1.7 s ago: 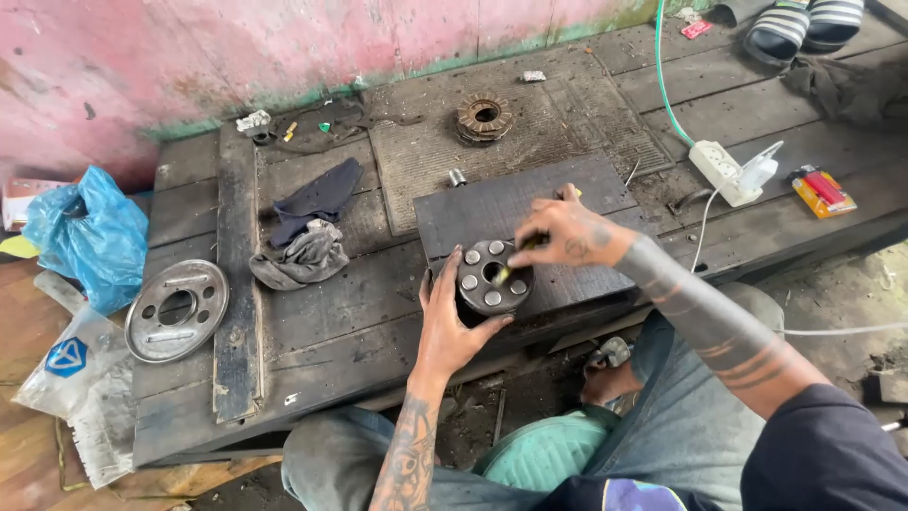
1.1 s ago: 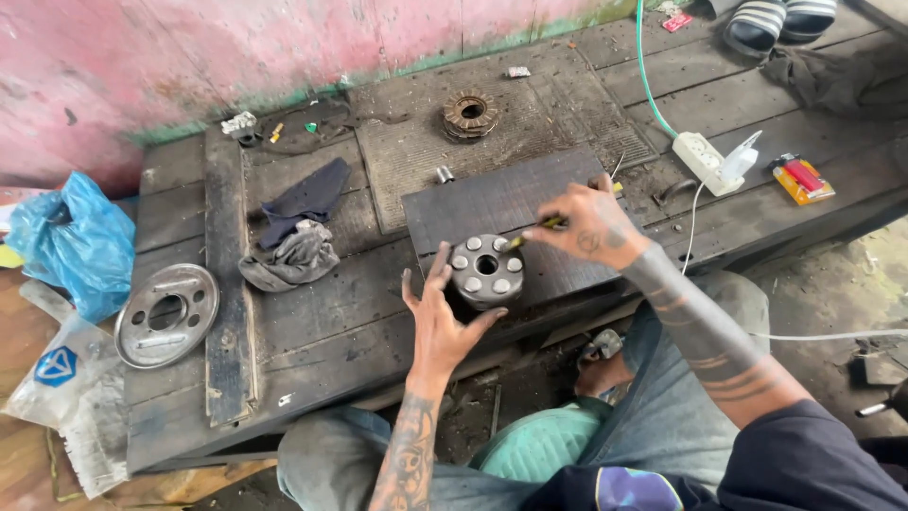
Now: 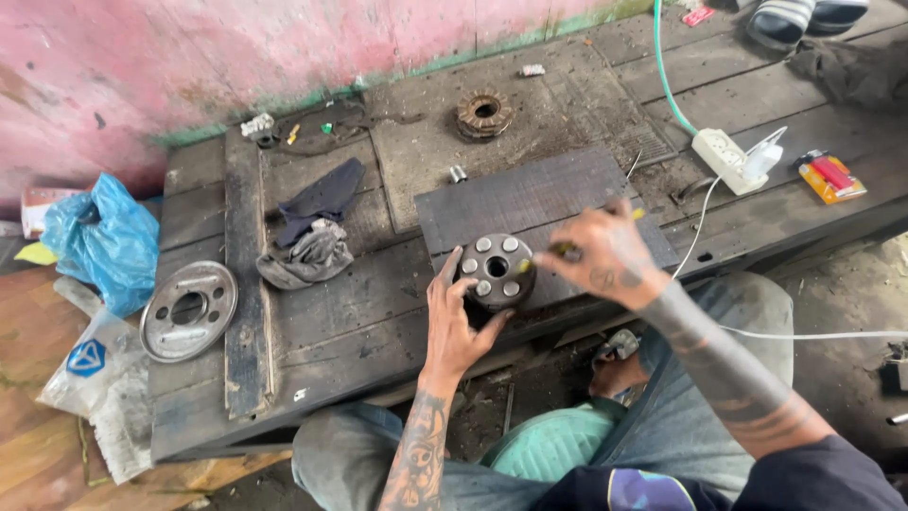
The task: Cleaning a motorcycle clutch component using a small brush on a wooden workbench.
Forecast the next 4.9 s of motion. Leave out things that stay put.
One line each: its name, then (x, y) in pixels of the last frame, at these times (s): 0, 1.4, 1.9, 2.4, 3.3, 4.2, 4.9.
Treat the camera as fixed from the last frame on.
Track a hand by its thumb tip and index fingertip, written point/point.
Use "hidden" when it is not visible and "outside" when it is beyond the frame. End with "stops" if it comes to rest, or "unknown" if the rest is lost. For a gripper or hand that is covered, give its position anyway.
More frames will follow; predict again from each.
left hand: (513, 310)/(476, 285) (514, 309)/(488, 272) (514, 311)/(492, 276) (516, 310)/(486, 273) (514, 311)/(495, 278) (516, 309)/(497, 275) (528, 315)/(501, 264)
right hand: (536, 258)/(559, 259) (537, 263)/(558, 265) (535, 269)/(560, 272) (535, 272)/(559, 282) (535, 264)/(562, 276) (549, 255)/(572, 265) (538, 256)/(566, 268)

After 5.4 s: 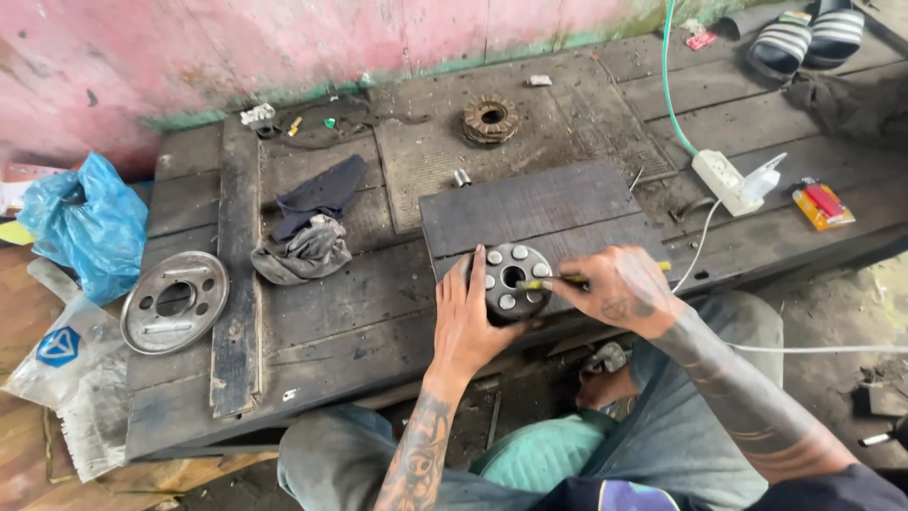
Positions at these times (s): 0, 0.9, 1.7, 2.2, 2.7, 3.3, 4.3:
round metal clutch hub with six studs: (515, 280) (509, 275) (509, 267) (512, 272) (536, 287) stops
small yellow-handled wire brush: (579, 278) (630, 299) (653, 278) (620, 320) (591, 299) (594, 319) (604, 305)
left hand: (527, 329)/(480, 250) (532, 317)/(476, 250) (527, 305)/(505, 266) (504, 277)/(486, 259) (544, 294)/(526, 273) (550, 299)/(537, 271) (550, 291)/(531, 265)
right hand: (551, 278)/(567, 285) (596, 301)/(628, 314) (658, 292)/(656, 268) (629, 340)/(615, 291) (608, 318)/(589, 287) (621, 344)/(596, 316) (628, 332)/(598, 298)

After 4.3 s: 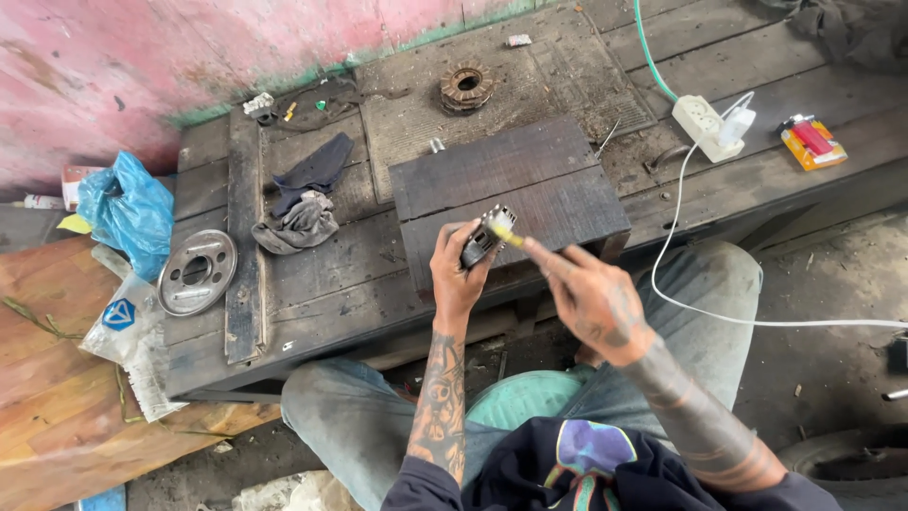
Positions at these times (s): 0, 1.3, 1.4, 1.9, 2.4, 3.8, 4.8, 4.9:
round metal clutch hub with six studs: (485, 238) (481, 235) (482, 237) (503, 229) (492, 237) (467, 235) stops
small yellow-handled wire brush: (529, 248) (556, 244) (553, 241) (557, 236) (563, 236) (546, 238) stops
left hand: (495, 241)/(475, 218) (490, 244)/(475, 220) (496, 248)/(476, 217) (517, 238)/(497, 209) (507, 250)/(496, 216) (489, 241)/(467, 216) (484, 240)/(467, 217) (481, 238)/(466, 216)
right hand: (552, 272)/(523, 242) (563, 251)/(547, 227) (560, 256)/(546, 231) (563, 254)/(551, 228) (570, 238)/(553, 215) (546, 252)/(533, 228) (554, 236)/(540, 221) (546, 241)/(534, 225)

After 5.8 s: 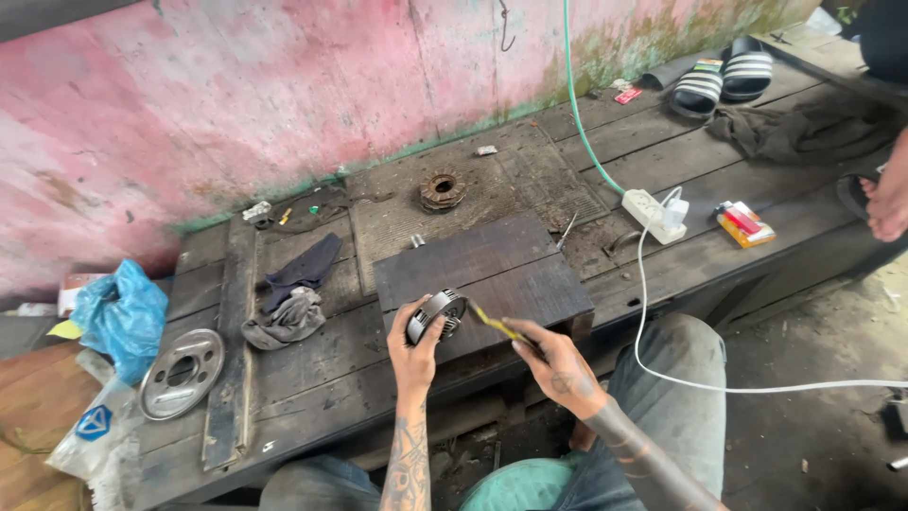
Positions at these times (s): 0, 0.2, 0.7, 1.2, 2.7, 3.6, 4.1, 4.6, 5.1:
small yellow-handled wire brush: (512, 334) (512, 316) (505, 315) (513, 312) (506, 318) (514, 315) stops
left hand: (444, 317)/(432, 302) (448, 320)/(434, 302) (453, 323)/(436, 302) (458, 326)/(441, 306) (457, 326)/(441, 306) (458, 327)/(441, 304) (461, 331)/(445, 308) stops
right hand: (518, 341)/(503, 328) (505, 320)/(494, 302) (510, 325)/(496, 311) (517, 320)/(504, 306) (514, 321)/(496, 306) (520, 332)/(509, 316) stops

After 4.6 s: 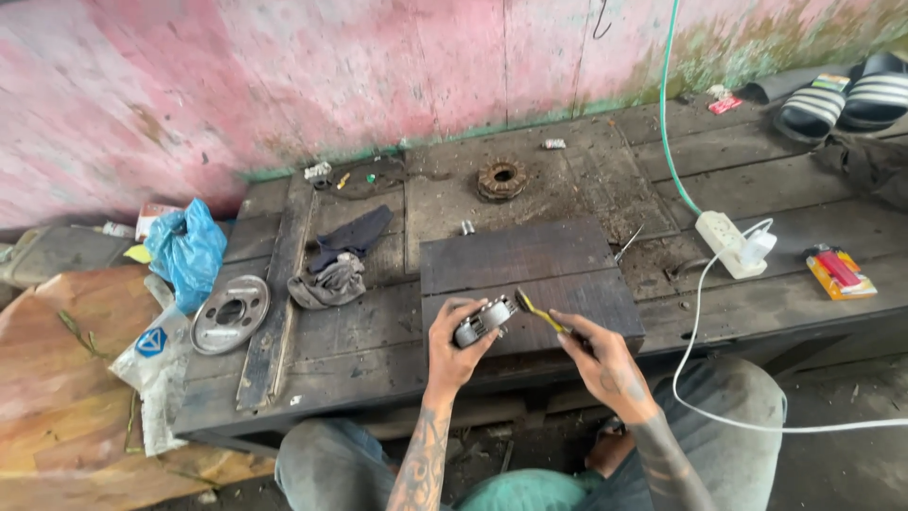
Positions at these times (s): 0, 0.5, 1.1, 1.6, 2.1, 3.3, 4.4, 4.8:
round metal clutch hub with six studs: (482, 322) (486, 323) (485, 323) (496, 313) (476, 309) stops
small yellow-handled wire brush: (558, 326) (558, 332) (549, 332) (584, 330) (575, 294) (515, 282) (518, 255) (515, 263)
left hand: (500, 332)/(486, 305) (501, 335)/(488, 306) (500, 334)/(488, 306) (499, 327)/(501, 297) (483, 350)/(476, 307) (469, 336)/(445, 279) (463, 334)/(444, 284) (448, 316)/(443, 280)
right hand: (562, 336)/(550, 320) (562, 340)/(549, 321) (556, 339)/(539, 324) (591, 344)/(576, 322) (578, 300)/(572, 284) (501, 279)/(515, 283) (496, 267)/(511, 255) (495, 275)/(511, 266)

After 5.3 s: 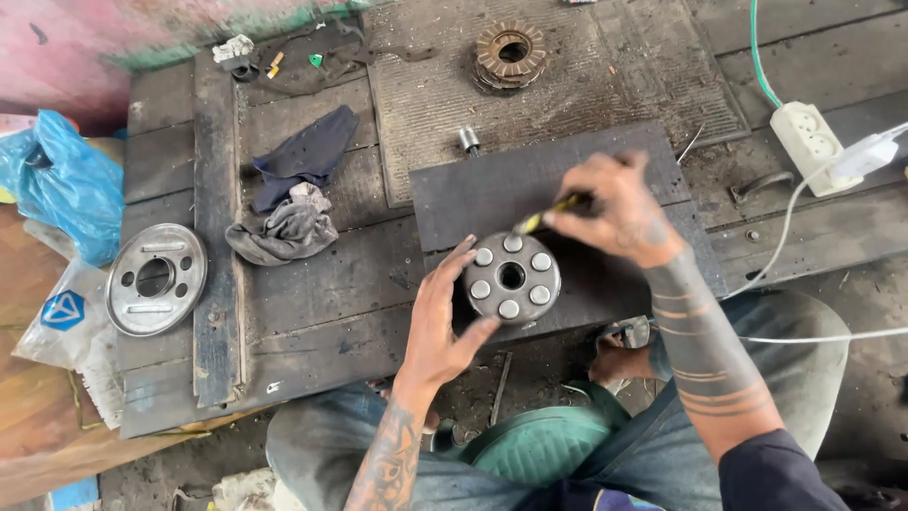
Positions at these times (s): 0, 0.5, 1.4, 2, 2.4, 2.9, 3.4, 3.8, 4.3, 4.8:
small yellow-handled wire brush: (567, 203) (577, 204) (573, 202) (574, 202) (566, 203) (565, 206) (551, 229) (567, 222) (590, 204) (575, 205)
left hand: (500, 320)/(477, 251) (505, 312)/(479, 245) (494, 308)/(470, 243) (473, 288)/(454, 239) (535, 316)/(462, 243) (496, 296)/(453, 239) (471, 283)/(459, 238) (481, 285)/(461, 243) stops
right hand: (546, 224)/(560, 205) (556, 216)/(575, 210) (549, 220)/(569, 204) (553, 202)/(577, 213) (536, 210)/(556, 209) (532, 218)/(551, 217) (523, 233)/(550, 232) (533, 230)/(554, 233) (556, 209)/(589, 206) (539, 217)/(562, 201)

